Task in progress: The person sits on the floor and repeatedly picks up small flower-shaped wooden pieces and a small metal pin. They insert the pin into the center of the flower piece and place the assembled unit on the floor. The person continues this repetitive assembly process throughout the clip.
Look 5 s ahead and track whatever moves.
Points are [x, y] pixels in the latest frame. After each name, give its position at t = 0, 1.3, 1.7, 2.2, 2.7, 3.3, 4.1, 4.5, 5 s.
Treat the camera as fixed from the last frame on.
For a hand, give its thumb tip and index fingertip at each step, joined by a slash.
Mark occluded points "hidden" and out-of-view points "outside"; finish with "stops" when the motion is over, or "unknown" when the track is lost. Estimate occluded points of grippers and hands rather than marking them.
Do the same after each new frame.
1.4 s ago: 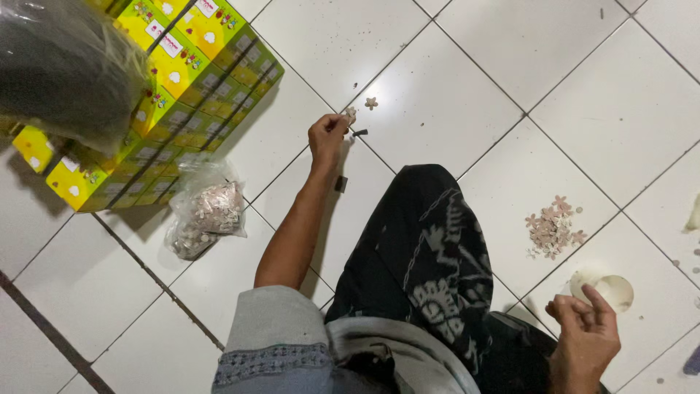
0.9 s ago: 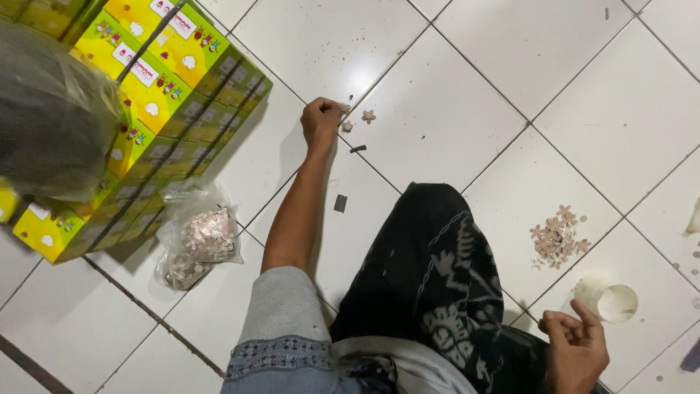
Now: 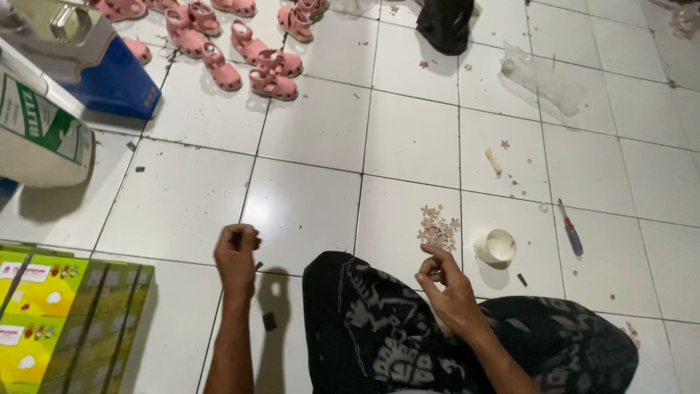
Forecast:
left hand: [250, 230]/[253, 231] [493, 230]/[510, 261] [535, 272]/[520, 216] [466, 193]/[489, 232] [461, 159]/[454, 127] [462, 203]/[466, 195] [458, 175]/[487, 178] [521, 240]/[497, 187] [485, 288]/[467, 242]
right hand: [421, 276]/[424, 249] [485, 283]/[442, 246] [566, 238]/[525, 189] [513, 266]/[446, 215] [470, 293]/[435, 225] [488, 244]/[441, 205] [507, 294]/[448, 215] [515, 210]/[492, 171] [480, 183]/[479, 164]

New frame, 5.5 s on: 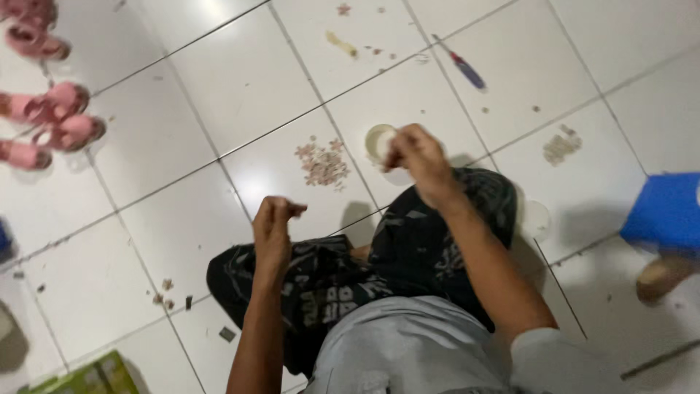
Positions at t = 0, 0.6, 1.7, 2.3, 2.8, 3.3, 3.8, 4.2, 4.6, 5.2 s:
pink flower piece: hidden hidden [306, 168] [320, 174] [333, 165] [290, 190] [296, 204] [300, 204] [319, 186] [321, 158]
left hand: [280, 199]/[291, 213] [295, 198]/[302, 204] [300, 165]/[295, 162] [325, 173]/[327, 184] [334, 180]/[330, 164] [282, 191]/[286, 185] [286, 204]/[294, 199] [293, 206]/[299, 200] [310, 192]/[314, 183] [313, 159]/[330, 158]
right hand: [402, 139]/[395, 147] [340, 211]/[352, 224] [378, 230]/[376, 224] [348, 168]/[353, 147] [340, 168]/[337, 152] [403, 130]/[421, 128] [369, 156]/[379, 137] [381, 159]/[391, 148] [367, 163]/[370, 149] [334, 166]/[324, 152]

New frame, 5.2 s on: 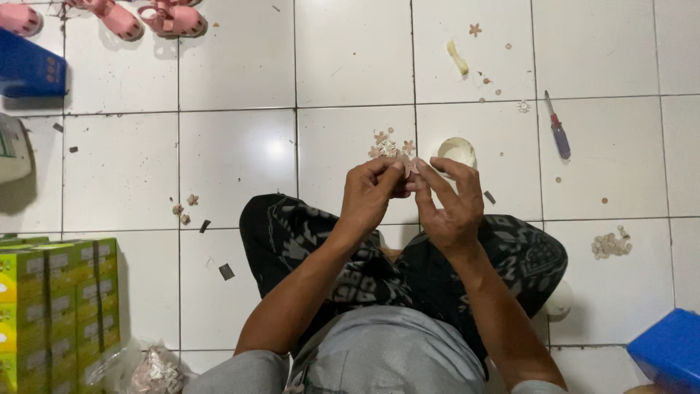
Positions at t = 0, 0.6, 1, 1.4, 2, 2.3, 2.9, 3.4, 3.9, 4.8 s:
pink flower piece: [409, 165] [414, 166] [412, 167] [410, 172] [396, 177] [396, 177] [401, 179] [377, 189] [404, 183] [403, 184]
left hand: [400, 162]/[413, 168] [403, 164]/[418, 167] [405, 169]/[417, 172] [397, 167]/[412, 172] [381, 171]/[395, 181] [384, 173]/[397, 180] [395, 175]/[408, 179] [366, 182]/[372, 187] [397, 176]/[397, 191] [395, 179]/[400, 191]
right hand: [419, 177]/[420, 162] [416, 182]/[414, 166] [415, 182]/[414, 168] [420, 187]/[428, 172] [450, 183]/[459, 175] [446, 179]/[452, 171] [421, 196]/[406, 176] [500, 215]/[534, 198] [595, 272]/[632, 276] [609, 261]/[636, 262]

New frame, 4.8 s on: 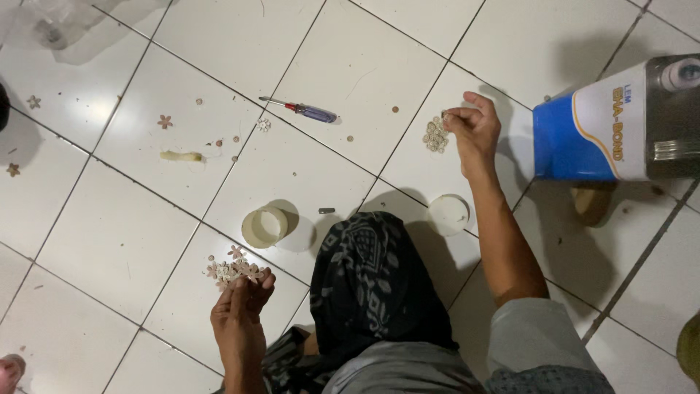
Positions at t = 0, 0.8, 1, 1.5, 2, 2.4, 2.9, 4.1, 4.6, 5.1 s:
pink flower piece: [250, 274] [240, 286] [238, 292] [212, 323] [218, 323] [238, 308] [242, 314] [248, 319] [251, 322] [206, 342]
small round metal pin: [444, 116] [383, 151] [301, 229] [233, 298] [243, 295] [255, 285] [260, 291] [262, 296] hidden hidden
left hand: [239, 281]/[254, 280] [231, 289]/[251, 285] [233, 290]/[250, 276] [227, 296]/[242, 274] [234, 298]/[250, 277] [243, 297]/[258, 279] [263, 301]/[268, 285] [254, 309]/[264, 303] [256, 310]/[265, 305] [222, 321]/[231, 311]
right hand: [448, 117]/[464, 94] [388, 149]/[397, 109] [304, 226]/[295, 189] [239, 288]/[217, 269] [240, 289]/[218, 272] [254, 272]/[238, 250] [260, 281]/[244, 250] [265, 295]/[250, 262] [268, 293]/[256, 260] [283, 245]/[272, 218]

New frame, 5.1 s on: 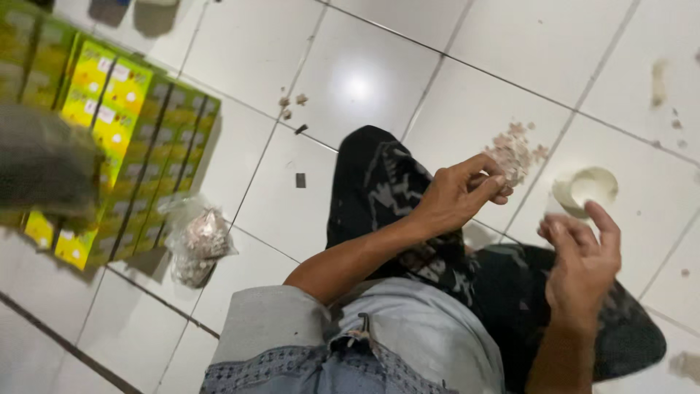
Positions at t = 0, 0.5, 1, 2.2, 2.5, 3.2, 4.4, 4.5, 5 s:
pink flower piece: [506, 182] [293, 121] [290, 120] [284, 108] stops
pink flower piece: hidden hidden hidden hidden hidden [539, 166] [440, 169] [432, 167] [455, 174]
left hand: [498, 180]/[499, 183] [290, 112]/[296, 115] [287, 124]/[289, 126] unknown
right hand: [558, 225]/[585, 210] [583, 231]/[604, 221] [573, 235]/[591, 223] [563, 243]/[577, 228] [556, 235]/[579, 219] [541, 172]/[572, 152] [551, 196]/[575, 188] [550, 196]/[571, 190] [554, 208]/[565, 213]

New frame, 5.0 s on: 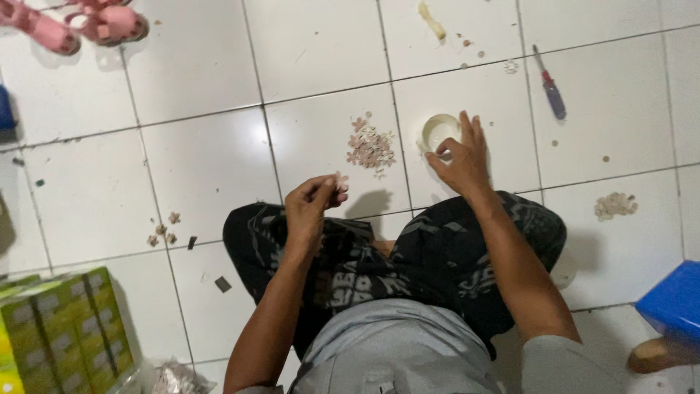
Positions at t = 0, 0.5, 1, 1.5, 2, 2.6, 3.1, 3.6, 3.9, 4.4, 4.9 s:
pink flower piece: [340, 182] [381, 173] [388, 167] [392, 166] [392, 169] [390, 167] [382, 174] [369, 180] [364, 177] [382, 171] [356, 182]
left hand: [329, 180]/[337, 178] [365, 178]/[374, 179] [369, 174]/[382, 175] [375, 178]/[386, 172] [372, 176]/[383, 173] [376, 180]/[383, 174] [363, 177]/[376, 178] [353, 180]/[368, 183] [347, 179]/[361, 179] [365, 176]/[376, 175] [343, 183]/[355, 183]
right hand: [428, 157]/[439, 155] [384, 172]/[393, 143] [386, 188]/[380, 175] [386, 188]/[381, 174] [387, 186]/[392, 177] [385, 185]/[382, 172] [420, 210]/[433, 194] [423, 145]/[439, 128] [430, 152]/[443, 145] [396, 193]/[378, 178] [450, 213]/[458, 190]

